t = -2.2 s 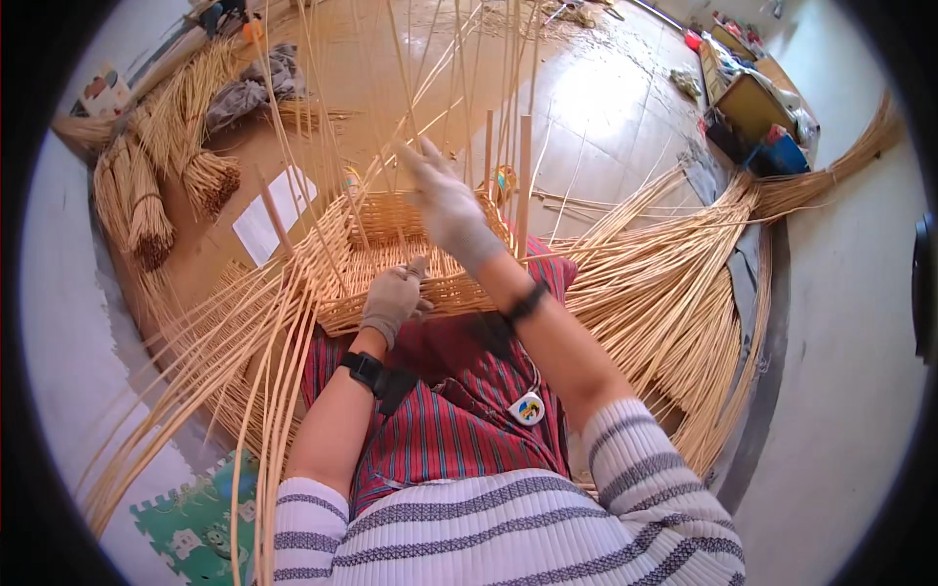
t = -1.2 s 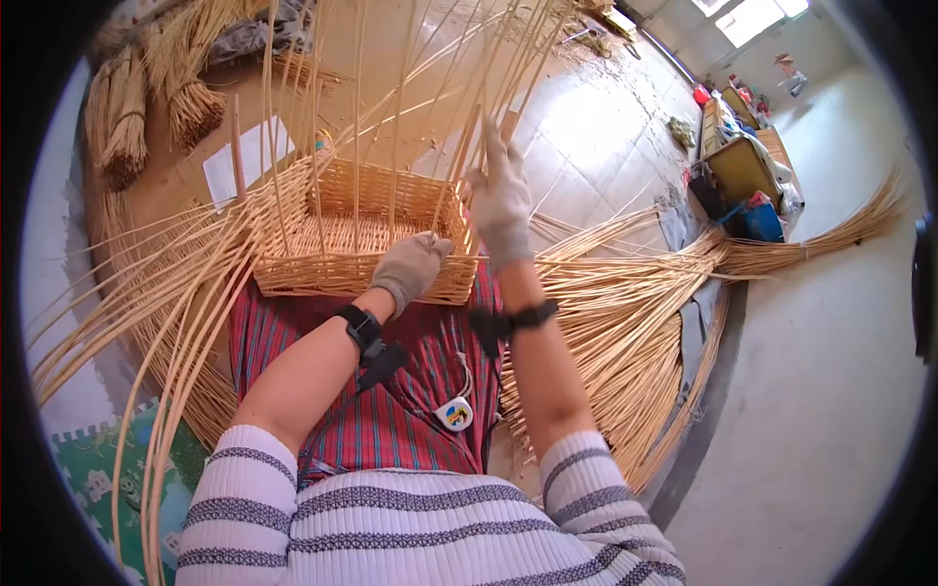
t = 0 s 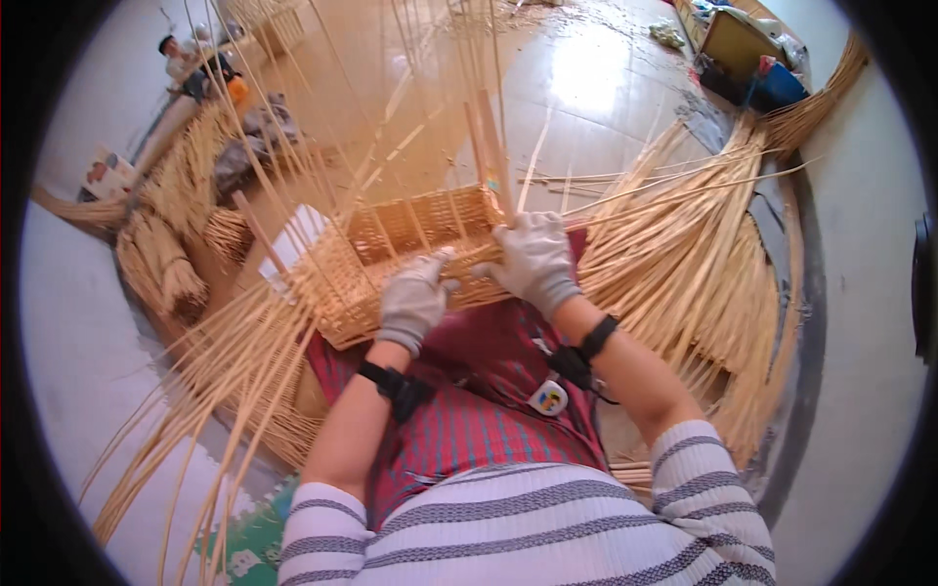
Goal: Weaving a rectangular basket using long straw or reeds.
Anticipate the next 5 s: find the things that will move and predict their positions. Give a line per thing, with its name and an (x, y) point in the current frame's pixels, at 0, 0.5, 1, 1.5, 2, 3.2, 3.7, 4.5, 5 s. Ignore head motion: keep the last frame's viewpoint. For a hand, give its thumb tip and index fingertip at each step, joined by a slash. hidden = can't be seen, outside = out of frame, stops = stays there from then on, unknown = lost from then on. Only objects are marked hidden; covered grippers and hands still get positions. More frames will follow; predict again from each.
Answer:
rectangular wicker basket: (410, 264) (418, 262) (418, 262) (418, 262) (389, 256) (414, 262) (404, 264) (422, 260) (419, 258)
long weaving reed: hidden hidden (303, 430) (352, 397) (467, 251) hidden (514, 242) (535, 237) (582, 225)
left hand: (452, 282)/(446, 253) (267, 348)/(267, 350) (286, 381)/(287, 361) (227, 339)/(240, 327) (347, 339)/(316, 326) (358, 306)/(341, 304) (353, 328)/(344, 317) (412, 269)/(386, 263) (417, 248)/(405, 235)
right hand: (479, 269)/(503, 238) (423, 363)/(423, 341) (304, 520)/(299, 492) (357, 485)/(371, 474) (455, 251)/(453, 248) (322, 196)/(327, 156) (484, 243)/(487, 227) (511, 233)/(496, 234) (552, 230)/(550, 228)

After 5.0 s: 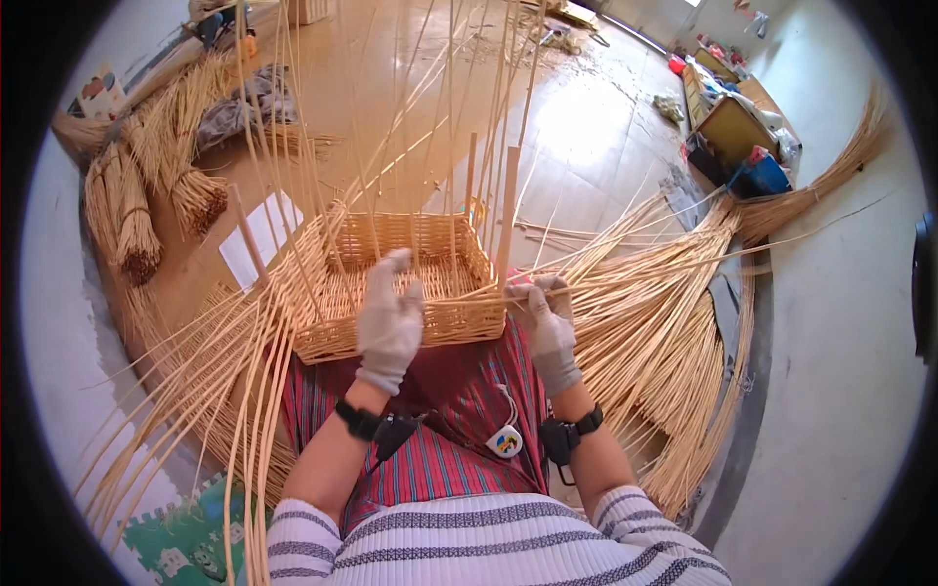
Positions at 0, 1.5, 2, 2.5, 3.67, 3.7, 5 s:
rectangular wicker basket: (399, 286) (395, 290) (400, 288) (399, 294) (392, 282) (392, 283) (461, 283)
long weaving reed: hidden hidden hidden (320, 414) (472, 290) (470, 289) hidden
left hand: (403, 278)/(392, 261) (448, 280)/(425, 277) (308, 338)/(298, 333) (289, 368)/(270, 335) (359, 310)/(361, 308) (360, 308)/(362, 310) (381, 338)/(390, 264)
right hand: (535, 287)/(533, 285) (561, 276)/(559, 266) (438, 378)/(431, 378) (317, 474)/(294, 474) (462, 289)/(461, 279) (462, 287)/(462, 277) (411, 368)/(406, 348)

